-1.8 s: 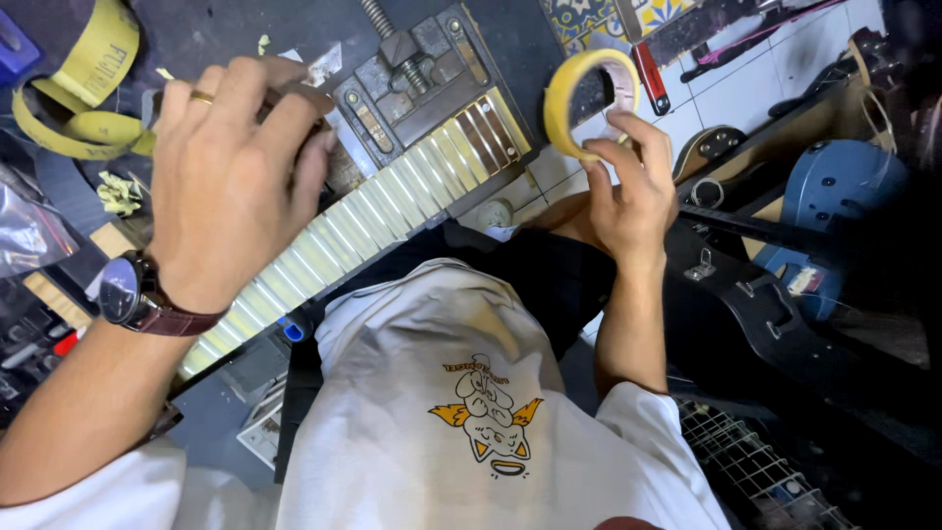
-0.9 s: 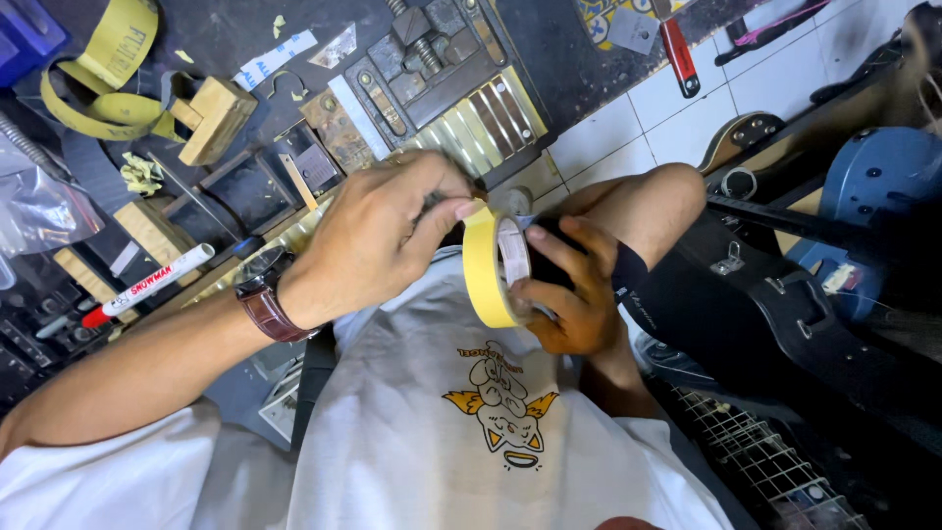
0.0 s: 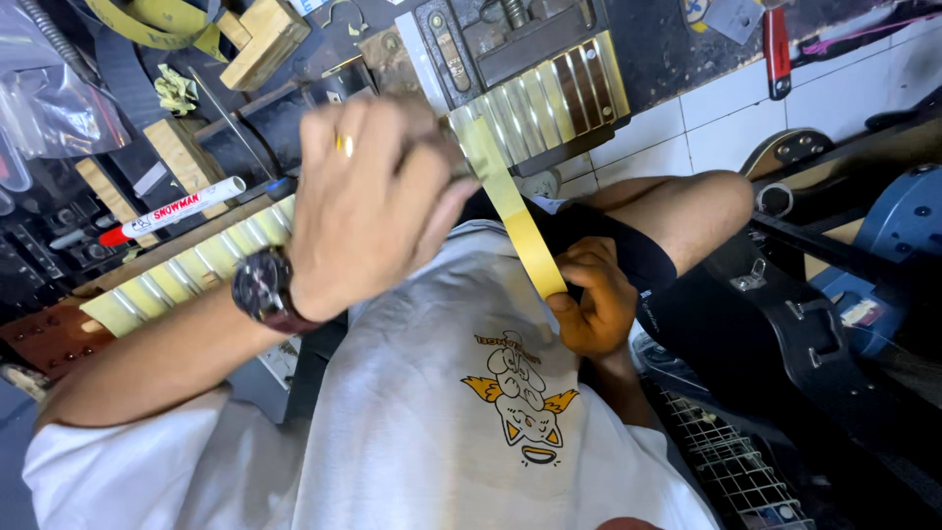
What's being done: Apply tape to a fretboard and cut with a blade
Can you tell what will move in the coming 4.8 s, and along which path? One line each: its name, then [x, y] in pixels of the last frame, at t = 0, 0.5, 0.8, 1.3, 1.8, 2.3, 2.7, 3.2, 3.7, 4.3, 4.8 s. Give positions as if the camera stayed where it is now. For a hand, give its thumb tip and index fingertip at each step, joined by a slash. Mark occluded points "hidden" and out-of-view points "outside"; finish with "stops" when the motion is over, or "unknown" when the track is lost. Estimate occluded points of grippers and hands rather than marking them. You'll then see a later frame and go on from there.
yellow masking tape roll: [542, 265] [537, 268] [537, 263] [535, 273] [532, 273] [647, 210] [671, 48] [661, 50] stops
small metal blade: hidden hidden hidden [513, 241] [508, 227] [481, 294] [387, 204] [411, 95] [504, 36] outside outside
strip of yellow masking tape: [490, 166] [482, 180] [489, 183] [492, 183] [489, 179] [484, 176] [484, 176] [471, 176] [502, 176] [565, 93] [578, 75]
left hand: [479, 173]/[438, 165] [431, 213]/[477, 158] [454, 229]/[448, 245] [499, 267]/[506, 270] [493, 246]/[497, 248] [458, 331]/[466, 316] [371, 234]/[377, 230] [427, 195]/[415, 139] [484, 139]/[490, 73] [537, 52]/outside [537, 49]/outside
right hand: [550, 298]/[554, 277] [545, 301]/[549, 283] [549, 301]/[555, 283] [544, 310]/[546, 286] [545, 304]/[542, 284] [626, 261]/[644, 240] [645, 103]/[650, 85] [502, 216]/[496, 230] [516, 205]/[509, 223] [563, 141]/[548, 185] [587, 131]/[565, 194]

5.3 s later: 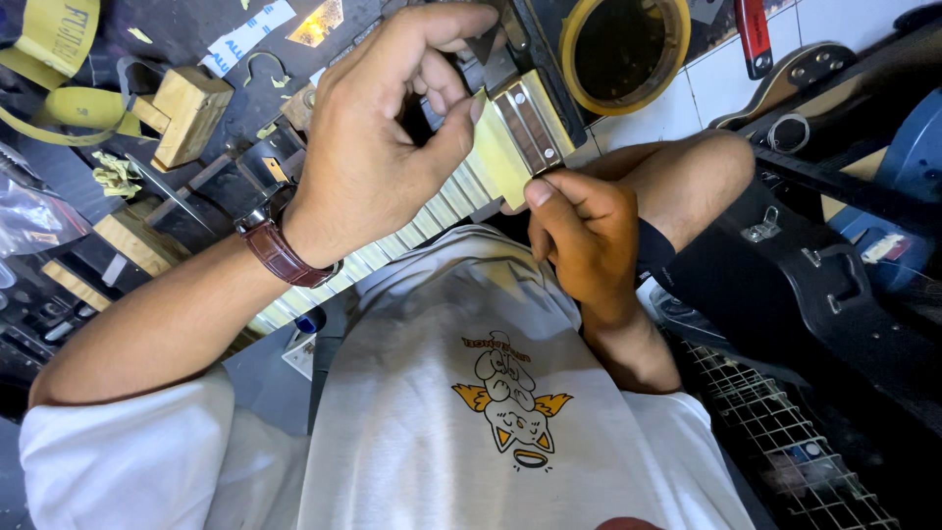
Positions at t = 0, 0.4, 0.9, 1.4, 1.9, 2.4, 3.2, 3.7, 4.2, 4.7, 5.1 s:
strip of yellow masking tape: [502, 153] [499, 153] [492, 163] [471, 191] [475, 191] [487, 193] [484, 177] [485, 182] [496, 173] [505, 177] [506, 175]
left hand: [466, 101]/[483, 26] [463, 99]/[482, 29] [442, 107]/[468, 37] [450, 95]/[461, 61] [448, 93]/[452, 44] [451, 96]/[453, 53] [453, 85]/[441, 62] [450, 90]/[443, 79] [480, 83]/[470, 39] [481, 82]/[455, 83] [479, 78]/[455, 82]
right hand: [535, 185]/[516, 229] [538, 183]/[518, 228] [551, 191]/[547, 227] [638, 258]/[569, 117] [705, 205]/[573, 8] [640, 165]/outside [504, 244]/[495, 123] [478, 222]/[478, 103] [549, 180]/[517, 182] [544, 188]/[532, 194] [540, 209]/[535, 197]

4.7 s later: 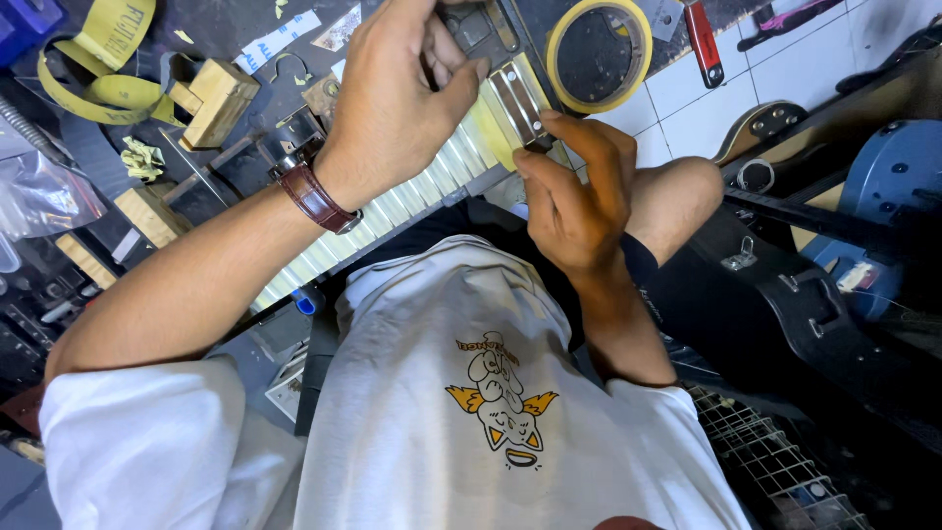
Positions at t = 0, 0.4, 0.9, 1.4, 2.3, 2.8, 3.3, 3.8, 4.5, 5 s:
left hand: [475, 62]/[454, 55] [474, 61]/[454, 57] [473, 60]/[452, 74] [473, 58]/[455, 74] [472, 61]/[456, 81] [469, 62]/[455, 86] [470, 63]/[457, 83] [467, 66]/[458, 88] stops
right hand: [530, 149]/[520, 154] [527, 158]/[522, 151] [527, 159]/[523, 150] [548, 168]/[541, 163] [531, 139]/[518, 140] [536, 137]/[513, 144] [532, 139]/[516, 143] [535, 136]/[517, 145] stops

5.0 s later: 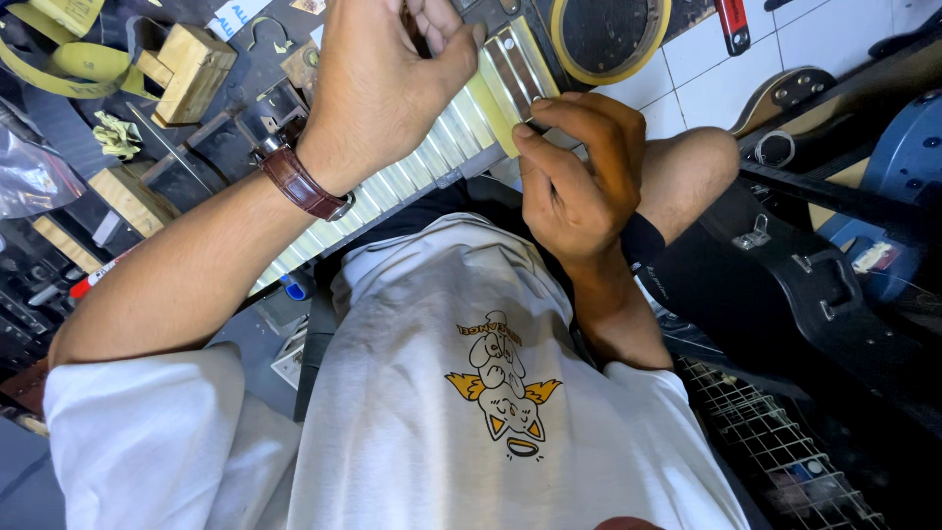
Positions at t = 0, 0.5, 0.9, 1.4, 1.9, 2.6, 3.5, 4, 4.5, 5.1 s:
strip of yellow masking tape: [495, 103] [495, 104] [497, 102] [493, 99] [474, 92] stops
left hand: [457, 33]/[448, 62] [455, 37]/[448, 58] [459, 32]/[449, 62] [461, 28]/[451, 50] [445, 5]/outside [434, 17]/outside outside outside outside outside
right hand: [531, 120]/[514, 131] [531, 127]/[517, 136] [539, 128]/[513, 131] [461, 164]/[489, 88] [423, 127]/[469, 40] [440, 145]/[473, 61] [657, 19]/outside [666, 8]/outside [675, 30]/outside [563, 138]/[550, 127]

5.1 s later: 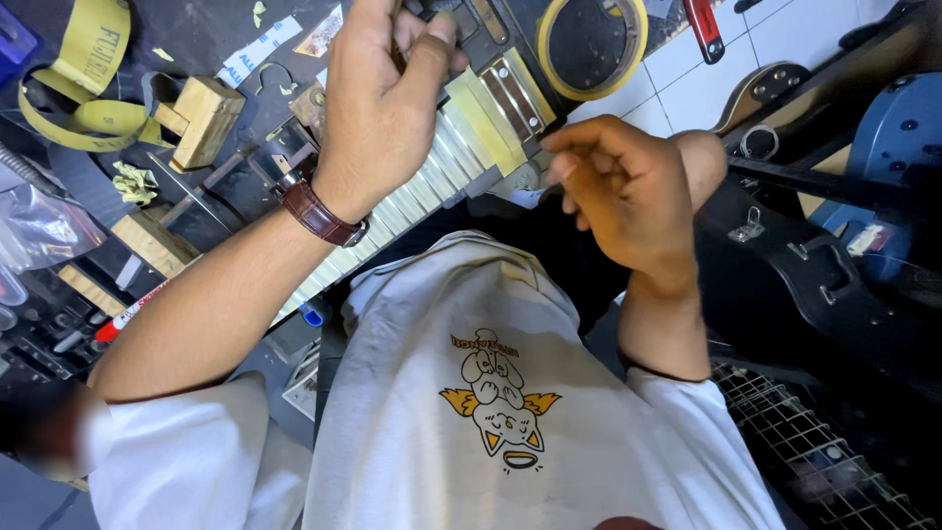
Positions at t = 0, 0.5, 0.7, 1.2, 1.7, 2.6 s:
small metal blade: hidden hidden hidden hidden [548, 133] [550, 95]
left hand: [439, 25]/[438, 30] [437, 25]/[441, 40] [441, 22]/[442, 40] [411, 9]/outside [525, 237]/[543, 190] [484, 164]/[472, 142]
right hand: [562, 156]/[548, 147] [621, 145]/[538, 69] [644, 123]/[540, 57] [630, 108]/[583, 55] [608, 135]/[615, 55] [536, 128]/[579, 55]

